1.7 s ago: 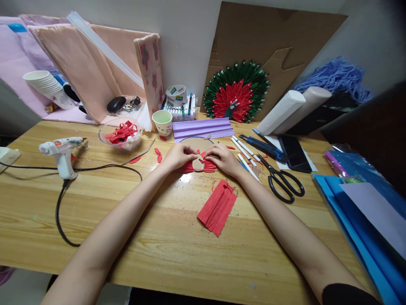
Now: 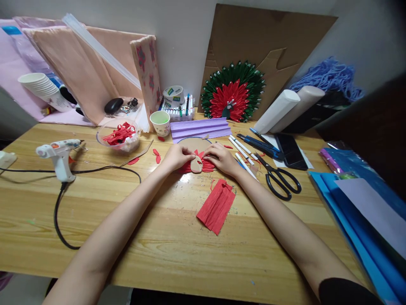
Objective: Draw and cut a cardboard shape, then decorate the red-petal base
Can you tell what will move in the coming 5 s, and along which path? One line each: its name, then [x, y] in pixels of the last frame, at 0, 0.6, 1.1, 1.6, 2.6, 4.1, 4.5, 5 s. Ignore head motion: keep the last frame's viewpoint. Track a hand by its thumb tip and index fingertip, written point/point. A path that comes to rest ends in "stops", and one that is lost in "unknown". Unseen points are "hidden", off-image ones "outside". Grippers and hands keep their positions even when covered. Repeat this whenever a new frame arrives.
white hot glue gun: [60, 155] [60, 155] [60, 155] [54, 158] [218, 165] [246, 170] stops
small cardboard cutout: [196, 165] [181, 150] [160, 160] stops
left hand: [196, 157]/[195, 157] [182, 142]/[181, 141] [159, 147]/[157, 148] [66, 182]/[60, 182] [203, 192]/[202, 198] [192, 125]/[193, 131] [195, 125]/[196, 127] [198, 124]/[197, 130]
right hand: [204, 157]/[203, 158] [205, 157]/[203, 159] [205, 157]/[203, 159] [204, 158]/[202, 160] [202, 188]/[187, 175] [236, 188]/[219, 194] [237, 190]/[224, 191] [239, 191]/[228, 195]

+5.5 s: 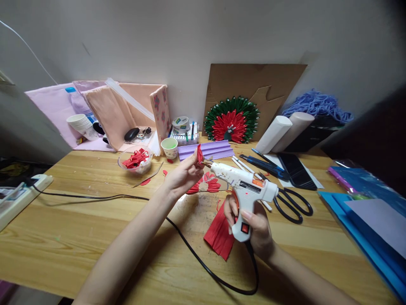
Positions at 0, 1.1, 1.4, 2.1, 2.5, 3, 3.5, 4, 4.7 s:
white hot glue gun: [246, 191] [75, 190] stops
small cardboard cutout: [169, 181] [169, 181] [169, 181] hidden hidden [170, 177] [183, 176] [204, 186] [202, 186]
red paper petal: [199, 153] outside [40, 197] [184, 183] [194, 182] [219, 163] [228, 156] [227, 158] [222, 168]
left hand: [199, 151]/[201, 154] outside [26, 199]/[45, 192] [182, 186]/[181, 185] [188, 184]/[186, 181] [171, 187]/[178, 170] [188, 180]/[186, 163] [206, 191]/[207, 176] [207, 192]/[204, 177]
right hand: [239, 209]/[234, 217] [53, 211]/[59, 201] unknown

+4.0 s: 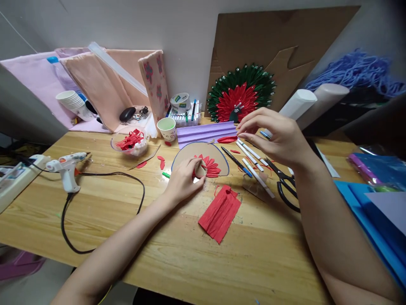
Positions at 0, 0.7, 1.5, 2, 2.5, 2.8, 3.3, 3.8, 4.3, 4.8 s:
red paper petal: [227, 140] [221, 151] [211, 163] [210, 163] stops
left hand: [202, 176]/[205, 160] [204, 177]/[202, 161] [204, 176]/[200, 160] [203, 174]/[195, 155] [204, 174]/[191, 151] [204, 175]/[191, 151] [205, 178]/[192, 151] stops
right hand: [241, 135]/[237, 135] [229, 146]/[227, 148] [219, 161]/[216, 162] [218, 161]/[215, 163] [216, 162]/[214, 163] [215, 161]/[212, 162] stops

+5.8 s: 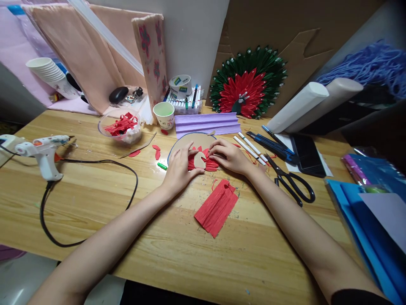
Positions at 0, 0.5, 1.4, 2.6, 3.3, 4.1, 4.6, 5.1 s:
small cardboard cutout: [199, 161] [200, 161] [200, 161] [199, 161] [191, 152] stops
left hand: [204, 172]/[197, 142] [205, 172]/[198, 144] [202, 170]/[199, 145] [202, 170]/[199, 146] [197, 158]/[181, 138] stops
right hand: [211, 156]/[209, 158] [213, 156]/[210, 157] [212, 156]/[210, 157] [207, 161]/[202, 162] [204, 158]/[203, 160] [209, 153]/[207, 154] [211, 154]/[211, 157] [212, 153]/[211, 155]

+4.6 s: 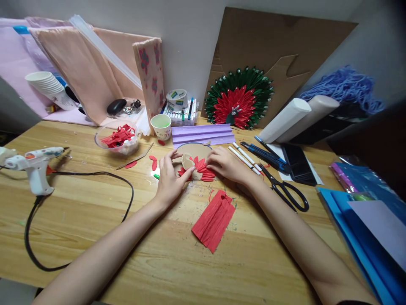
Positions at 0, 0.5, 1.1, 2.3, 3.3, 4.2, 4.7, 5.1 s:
small cardboard cutout: [188, 163] [188, 163] [192, 168] [158, 151] [168, 152] stops
red crepe paper sheet: [214, 220] [214, 220] [214, 220] [213, 221] [242, 186] [257, 153] [267, 149] [257, 142]
black scissors: [282, 189] [282, 189] [282, 189] [282, 189] [282, 189] [276, 185] [282, 184] [268, 198]
left hand: [193, 169]/[179, 151] [192, 169]/[178, 150] [195, 174]/[186, 153] [164, 156]/[162, 143] [242, 170]/[240, 164] [263, 161]/[252, 159] [263, 157]/[253, 157] [251, 153]/[248, 149]
right hand: [208, 165]/[207, 168] [208, 164]/[207, 166] [209, 168]/[208, 170] [224, 205]/[216, 198] [255, 189]/[255, 178] [274, 187]/[277, 186] [282, 184]/[288, 186] [312, 194]/[251, 202]

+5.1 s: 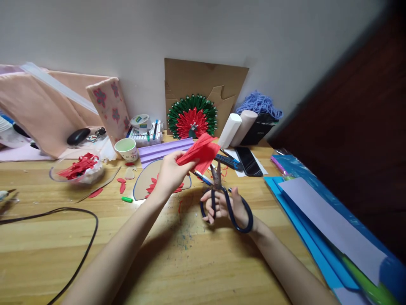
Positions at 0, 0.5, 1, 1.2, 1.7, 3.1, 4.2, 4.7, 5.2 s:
red crepe paper sheet: [200, 153] [204, 161] [201, 161] [200, 162] [194, 157] [195, 168] [198, 173] [198, 180] [218, 168]
black scissors: [221, 197] [217, 203] [216, 204] [215, 204] [211, 208] [208, 209] [208, 214] [209, 215] [220, 204]
left hand: [197, 163]/[196, 159] [208, 170]/[202, 167] [206, 168]/[202, 165] [203, 166]/[198, 162] [191, 154]/[189, 158] [190, 155]/[189, 158] [200, 164]/[197, 166] [195, 158]/[192, 163] [219, 172]/[210, 175]
right hand: [236, 185]/[207, 203] [228, 196]/[203, 212] [225, 201]/[207, 212] [220, 204]/[207, 214] [217, 210]/[205, 218] [211, 212]/[203, 219] [218, 216]/[204, 227] [216, 218]/[206, 227] [223, 202]/[209, 210]

